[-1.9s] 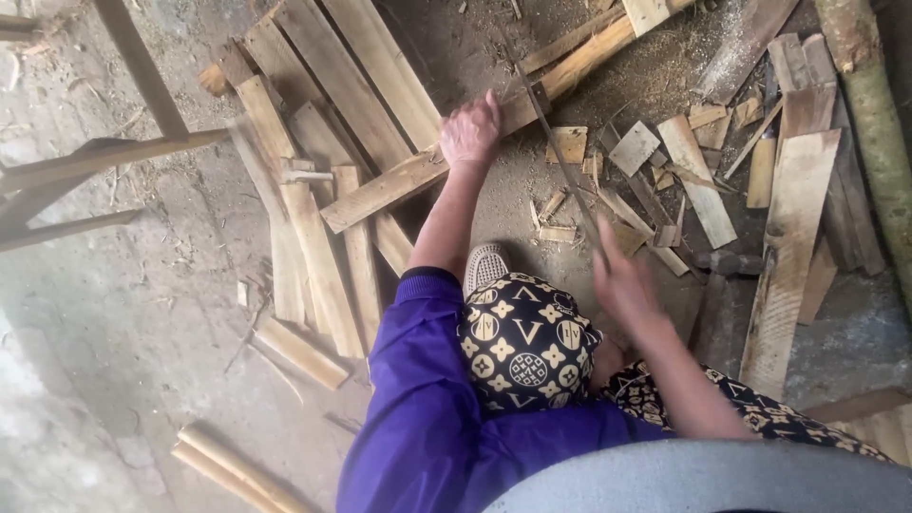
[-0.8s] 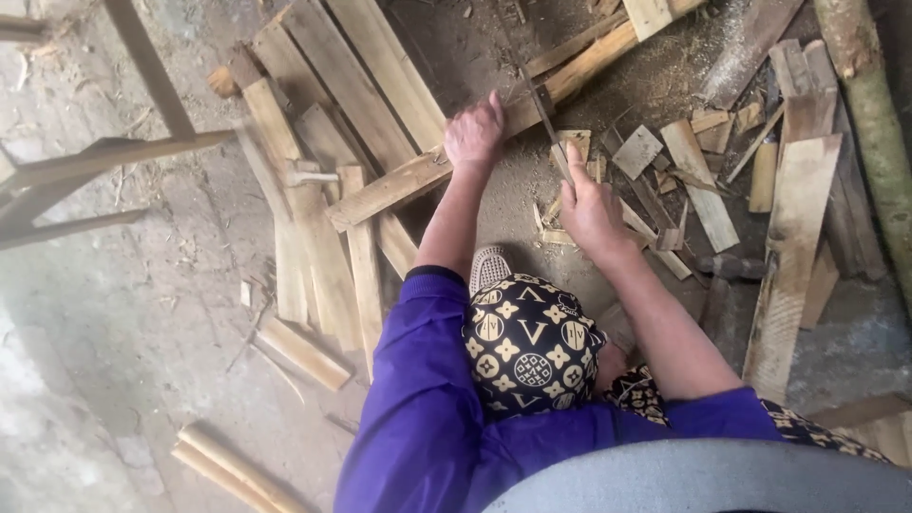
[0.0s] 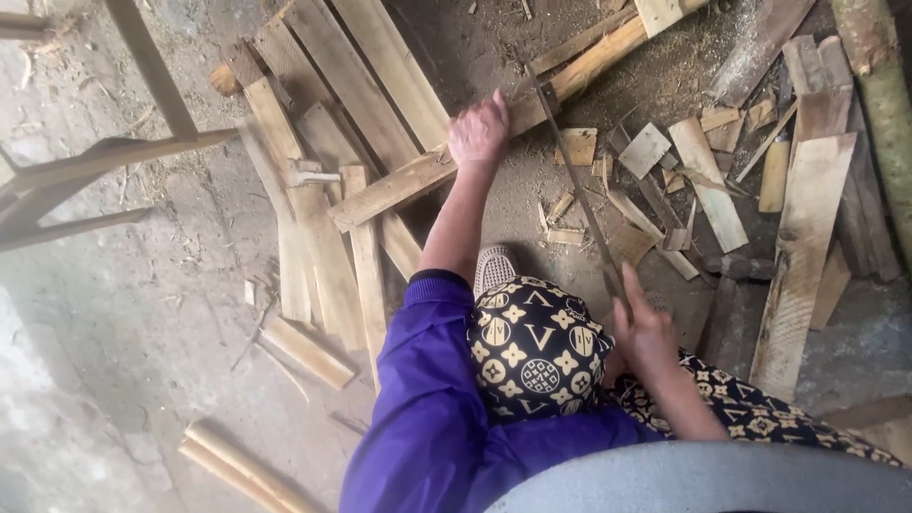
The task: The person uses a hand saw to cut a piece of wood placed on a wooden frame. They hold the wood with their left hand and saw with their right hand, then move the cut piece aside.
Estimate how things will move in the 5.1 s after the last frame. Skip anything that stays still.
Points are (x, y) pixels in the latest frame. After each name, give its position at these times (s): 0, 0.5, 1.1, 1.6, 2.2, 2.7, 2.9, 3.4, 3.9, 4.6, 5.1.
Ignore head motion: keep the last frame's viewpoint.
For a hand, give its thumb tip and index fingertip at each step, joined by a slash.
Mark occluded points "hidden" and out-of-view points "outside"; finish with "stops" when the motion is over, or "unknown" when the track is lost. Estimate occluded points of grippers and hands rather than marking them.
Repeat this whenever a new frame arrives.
hand saw with wooden handle: (580, 192) (577, 184) (561, 141) (578, 154) (563, 177) (567, 188) (572, 188) (561, 178) (558, 175) (547, 133) (549, 146)
long wooden plank with a nail: (440, 165) (440, 160) (438, 156) (433, 146) (414, 153) (429, 163) (432, 159) (433, 162) (427, 162) stops
left hand: (498, 88)/(495, 128) (496, 84)/(494, 127) (497, 87)/(493, 128) (488, 74)/(487, 105) (489, 88)/(478, 116) (493, 89)/(487, 112) (497, 85)/(491, 121) (489, 82)/(492, 121) (488, 84)/(494, 124) stops
right hand: (614, 290)/(623, 246) (614, 291)/(621, 248) (596, 231)/(599, 191) (617, 263)/(625, 222) (611, 297)/(619, 264) (604, 306)/(613, 271) (612, 304)/(620, 269) (598, 283)/(603, 243) (598, 286)/(604, 251) (582, 228)/(589, 191) (584, 239)/(592, 200)

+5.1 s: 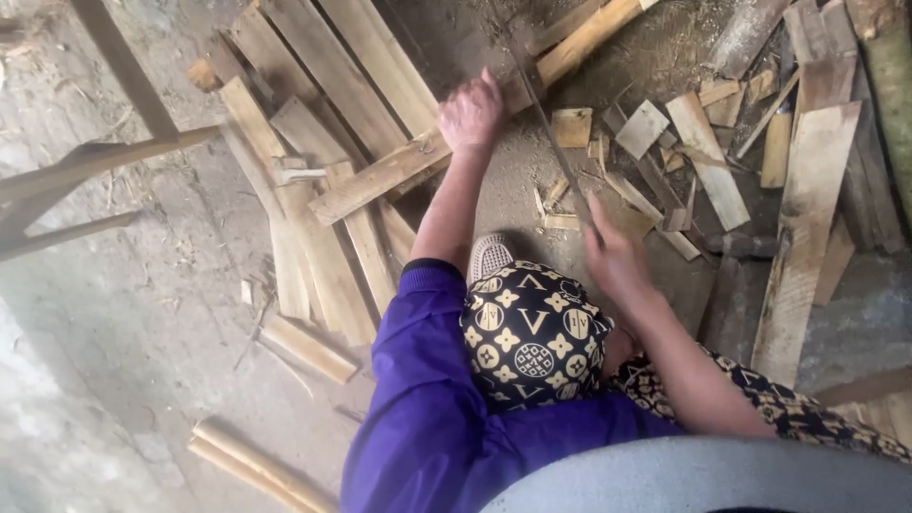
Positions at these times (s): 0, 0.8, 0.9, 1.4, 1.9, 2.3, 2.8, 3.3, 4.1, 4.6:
hand saw with wooden handle: (550, 135) (566, 178) (567, 177) (568, 185) (569, 183) (554, 156) (546, 134) (542, 119) (564, 169) (563, 169)
right hand: (588, 231)/(596, 191) (602, 281)/(608, 245) (611, 294)/(617, 257) (613, 310)/(619, 268) (609, 310)/(618, 271) (586, 252)/(591, 217) (580, 239)/(585, 201) (577, 220)/(585, 183) (597, 273)/(603, 233) (600, 291)/(606, 248)

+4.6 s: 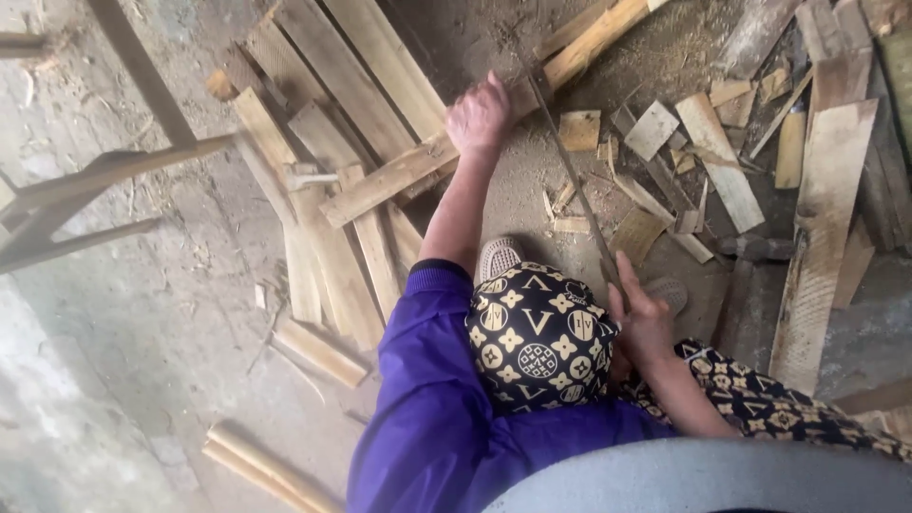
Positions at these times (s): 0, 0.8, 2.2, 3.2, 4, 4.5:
hand saw with wooden handle: (570, 171) (554, 117) (569, 161) (572, 182) (543, 104) (541, 101)
right hand: (608, 293)/(614, 249) (577, 207)/(584, 167) (605, 274)/(610, 237) (611, 307)/(618, 269) (577, 198)/(584, 160) (574, 204)/(582, 163)

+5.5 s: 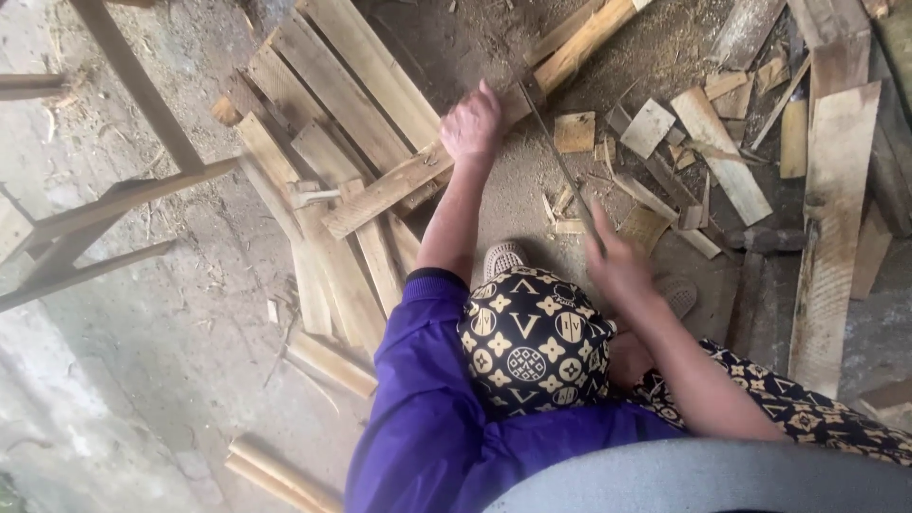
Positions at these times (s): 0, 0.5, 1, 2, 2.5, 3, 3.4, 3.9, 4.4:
hand saw with wooden handle: (550, 143) (564, 163) (575, 181) (596, 175) (615, 167) (631, 178) (736, 117) (560, 102) (518, 92)
long wooden plank with a nail: (432, 161) (435, 164) (435, 164) (435, 164) (442, 163) (452, 192) (431, 198) (428, 179) (417, 184)
left hand: (480, 86)/(495, 125) (484, 84)/(493, 127) (484, 84)/(493, 125) (472, 72)/(483, 106) (513, 110)/(477, 80) (496, 164)/(480, 127) (492, 154)/(471, 118) (487, 155)/(473, 105) (549, 109)/(540, 108)
right hand: (587, 234)/(590, 192) (599, 256)/(607, 214) (610, 279)/(614, 234) (665, 271)/(678, 242) (678, 252)/(697, 231) (710, 256)/(730, 243) (673, 259)/(686, 266) (613, 190)/(609, 167) (569, 186)/(563, 154)

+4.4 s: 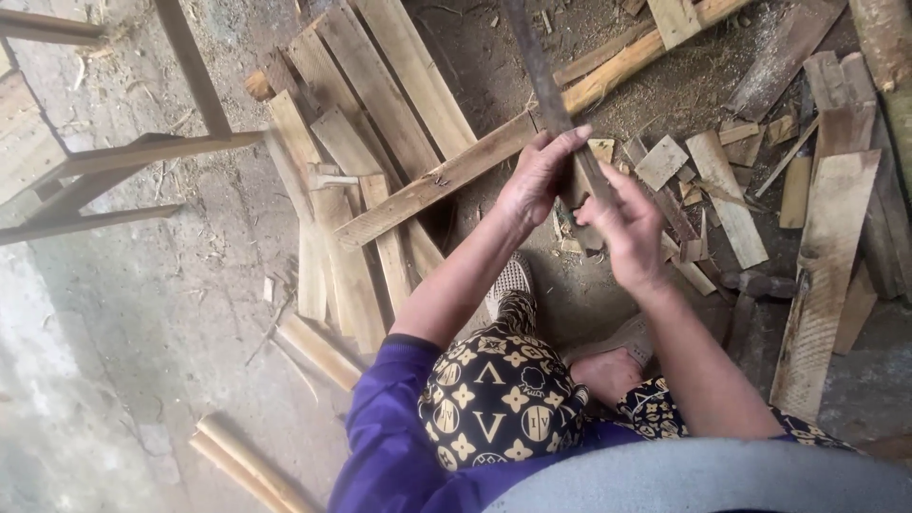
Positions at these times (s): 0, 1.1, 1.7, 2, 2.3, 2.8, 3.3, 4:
hand saw with wooden handle: (553, 107) (545, 77) (458, 46) (432, 37) (428, 27) (435, 34) (425, 19) (471, 70)
long wooden plank with a nail: (445, 178) (369, 113) (331, 82) (321, 72) (319, 68) (324, 60) (321, 48) (339, 68)
left hand: (581, 127)/(568, 127) (406, 56)/(388, 18) (378, 32)/outside outside/(353, 7) outside (343, 8)/(354, 9) outside/(352, 1) outside/(367, 6)
right hand: (590, 200)/(588, 171) (591, 197)/(615, 217) (516, 138)/(535, 154) (479, 110)/(501, 124) (475, 99)/(501, 114) (487, 111)/(492, 119) (474, 113)/(482, 122) (520, 144)/(534, 154)

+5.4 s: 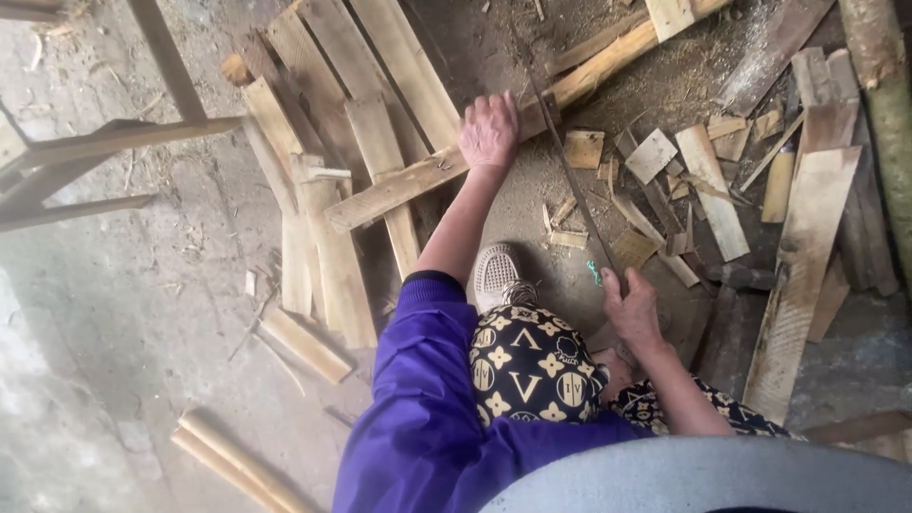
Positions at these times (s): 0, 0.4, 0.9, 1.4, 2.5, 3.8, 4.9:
hand saw with wooden handle: (573, 185) (565, 168) (579, 162) (588, 158) (573, 176) (588, 151) (574, 138)
long wooden plank with a nail: (439, 167) (437, 172) (435, 138) (435, 138) (451, 136) (456, 164) (450, 152)
narrow pale wooden slat: hidden hidden (406, 287) (344, 319) (298, 324) stops
flat pale wooden board: (389, 185) (389, 185) (391, 202) (287, 258) (299, 262) stops
left hand: (512, 103)/(500, 120) (503, 103)/(495, 113) (433, 241)/(372, 222) (349, 278)/(291, 281) (503, 68)/(509, 113) (536, 134)/(511, 101) (519, 96)/(510, 114)
right hand: (605, 281)/(619, 295) (609, 271)/(617, 293) (616, 256)/(615, 285) (617, 255)/(614, 285) (601, 265)/(613, 288) (631, 254)/(645, 283) (615, 231)/(627, 253)

